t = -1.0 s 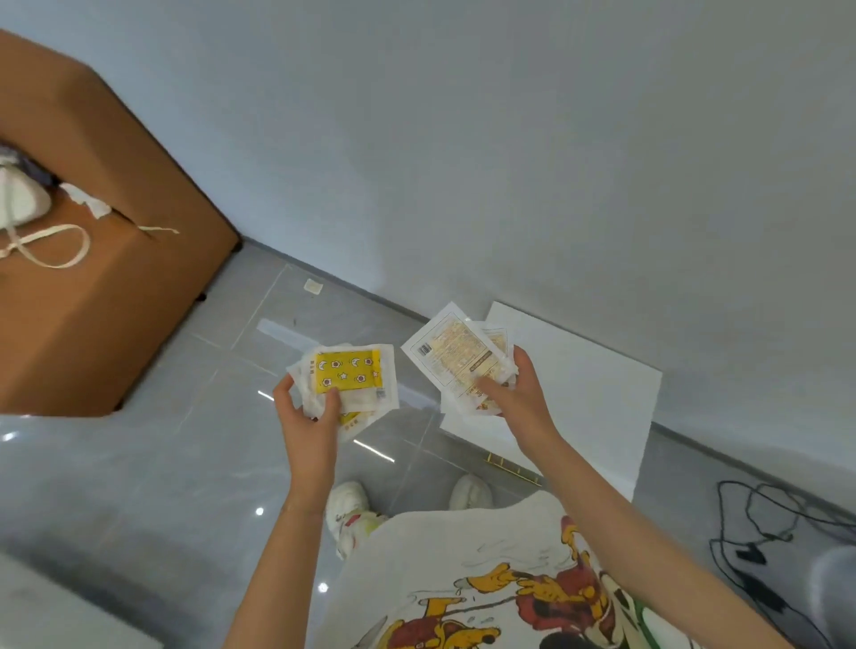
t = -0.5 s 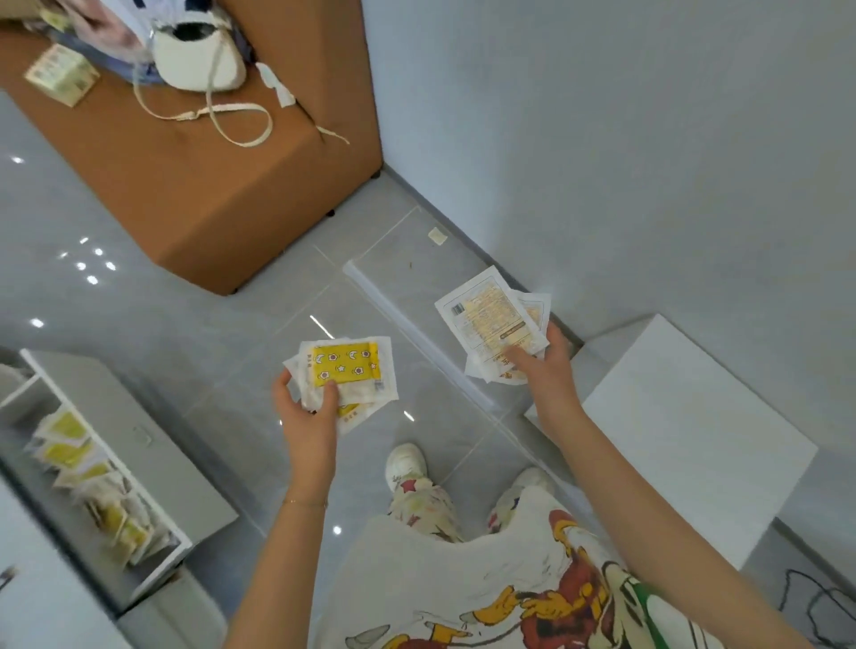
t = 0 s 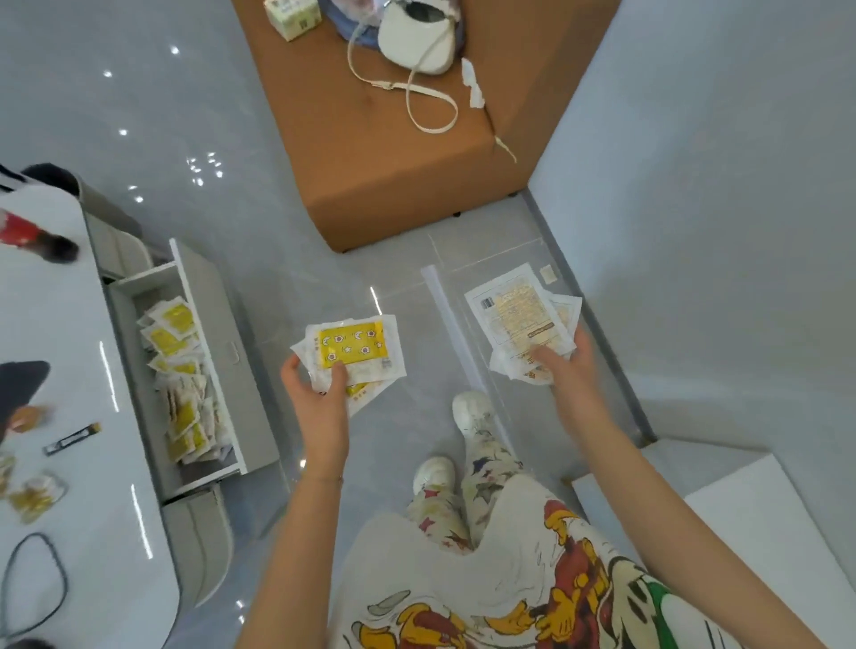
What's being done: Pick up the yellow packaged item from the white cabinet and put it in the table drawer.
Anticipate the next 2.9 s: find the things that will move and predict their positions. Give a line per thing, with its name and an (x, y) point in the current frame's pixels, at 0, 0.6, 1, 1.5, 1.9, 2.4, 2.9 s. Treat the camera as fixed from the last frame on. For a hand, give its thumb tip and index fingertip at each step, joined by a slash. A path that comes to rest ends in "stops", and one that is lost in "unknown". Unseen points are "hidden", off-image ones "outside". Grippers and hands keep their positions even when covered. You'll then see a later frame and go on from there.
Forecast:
bunch of yellow and white packets: (352, 355) (263, 332) (189, 384) (63, 396) (52, 394) (163, 380) (164, 376)
bunch of beige and white packets: (523, 321) (361, 243) (248, 248) (97, 244) (47, 254) (140, 321) (161, 336)
left hand: (339, 365)/(307, 350) (256, 342)/(218, 348) (184, 398)/(154, 421) (62, 410)/(33, 437) (49, 407)/(33, 435) (160, 391)/(151, 407) (167, 383)/(155, 406)
right hand: (528, 350)/(550, 319) (378, 253)/(381, 222) (269, 252)/(262, 226) (115, 246)/(106, 221) (69, 257)/(52, 236) (146, 313)/(138, 305) (169, 329)/(156, 319)

